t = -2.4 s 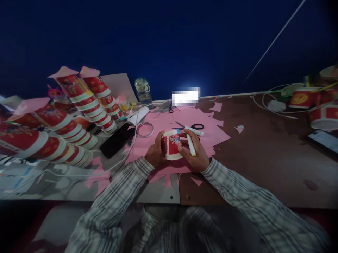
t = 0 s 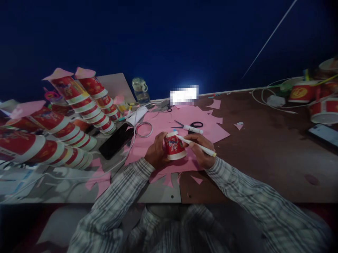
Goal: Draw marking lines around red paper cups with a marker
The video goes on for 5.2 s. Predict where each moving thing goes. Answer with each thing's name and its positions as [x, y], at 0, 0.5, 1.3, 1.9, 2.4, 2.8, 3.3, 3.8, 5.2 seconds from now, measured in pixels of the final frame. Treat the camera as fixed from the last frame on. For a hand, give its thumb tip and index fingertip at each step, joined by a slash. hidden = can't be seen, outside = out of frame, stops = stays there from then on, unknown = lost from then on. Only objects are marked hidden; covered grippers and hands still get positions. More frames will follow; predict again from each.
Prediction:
right hand: [190, 142]/[185, 140] [190, 139]/[186, 137] [193, 138]/[189, 138] [191, 140]/[187, 140] [191, 139]/[188, 138] [192, 137]/[188, 136] [193, 135]/[187, 129] [178, 146]/[181, 130] [190, 141]/[184, 138]

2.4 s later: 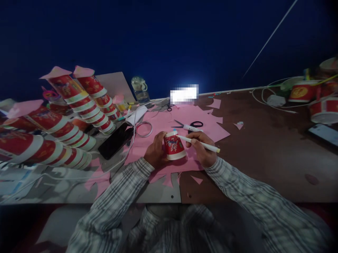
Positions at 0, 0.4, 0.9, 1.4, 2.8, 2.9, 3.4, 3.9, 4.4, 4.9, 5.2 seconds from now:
white marker with yellow end: [199, 143] [199, 141] [199, 139] [192, 142] [200, 144] [199, 144] [200, 143] [200, 139] [204, 139] [201, 143] [198, 139]
right hand: [191, 139]/[188, 138] [192, 136]/[188, 135] [193, 134]/[187, 129] [178, 146]/[181, 130] [190, 141]/[184, 138] [190, 141]/[184, 138] [191, 140]/[186, 138] [193, 135]/[188, 134] [196, 133]/[191, 136] [191, 137]/[187, 139] [192, 137]/[185, 130]

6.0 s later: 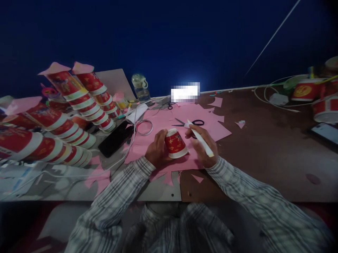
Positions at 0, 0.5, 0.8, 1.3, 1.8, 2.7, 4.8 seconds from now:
white marker with yellow end: [201, 141] [194, 150] [196, 148] [200, 147] [195, 140] [190, 142] [190, 144]
right hand: [192, 142]/[188, 127] [188, 151]/[178, 141] [190, 146]/[181, 139] [192, 144]/[184, 139] [185, 140]/[185, 127] [177, 147]/[182, 128] [176, 150]/[182, 130]

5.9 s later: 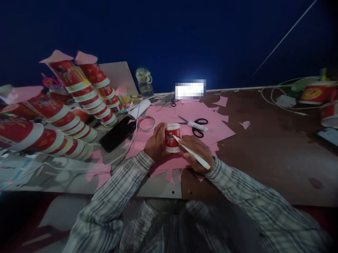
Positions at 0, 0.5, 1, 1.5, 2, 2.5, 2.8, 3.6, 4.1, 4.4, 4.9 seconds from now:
white marker with yellow end: [192, 153] [194, 151] [188, 156] [195, 151] [195, 150] [195, 151] [195, 151] [201, 151] [198, 150] [201, 153] [204, 151]
right hand: [185, 156]/[178, 142] [187, 154]/[181, 141] [181, 163]/[173, 147] [187, 151]/[181, 140] [187, 149]/[181, 140] [186, 150]/[181, 141] [187, 149]/[181, 143] [192, 148]/[185, 146] [190, 147]/[184, 145] [191, 148]/[185, 149] [193, 147]/[187, 150]

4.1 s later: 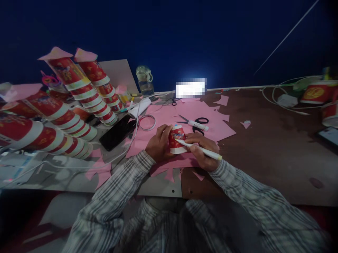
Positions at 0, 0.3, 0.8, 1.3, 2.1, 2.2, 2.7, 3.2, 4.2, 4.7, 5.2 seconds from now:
red paper cup: [177, 139] [177, 139] [178, 139] [177, 139] [176, 140] [176, 140] [174, 140] [172, 140] [168, 139] [169, 137] [175, 140]
white marker with yellow end: [199, 149] [202, 152] [205, 150] [199, 146] [202, 141] [203, 140] [204, 136] [204, 137] [200, 140] [208, 133] [200, 149]
left hand: [180, 152]/[172, 126] [181, 151]/[172, 125] [181, 152]/[172, 125] [180, 152]/[173, 125] [180, 152]/[170, 126] [179, 153]/[170, 126] [174, 151]/[166, 126] [172, 149]/[164, 126] [172, 147]/[162, 125] [172, 148]/[162, 124] [178, 149]/[169, 126]
right hand: [191, 146]/[185, 143] [192, 147]/[185, 148] [194, 146]/[188, 149] [191, 141]/[186, 139] [194, 136]/[189, 137] [196, 135]/[190, 136] [197, 131]/[193, 134] [195, 130]/[191, 134] [192, 136]/[192, 143] [207, 127]/[193, 125] [193, 151]/[184, 139]

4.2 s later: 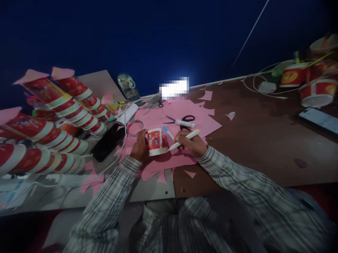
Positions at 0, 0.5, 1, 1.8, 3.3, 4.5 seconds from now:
white marker with yellow end: [184, 140] [189, 132] [180, 149] [177, 150] [177, 150] [180, 149]
left hand: [162, 150]/[148, 130] [162, 151]/[148, 129] [167, 151]/[154, 130] [169, 155]/[154, 129] stops
right hand: [176, 136]/[177, 143] [185, 127]/[175, 126] [174, 152]/[165, 142] [172, 154]/[163, 143] [171, 150]/[163, 143] [173, 149]/[166, 143]

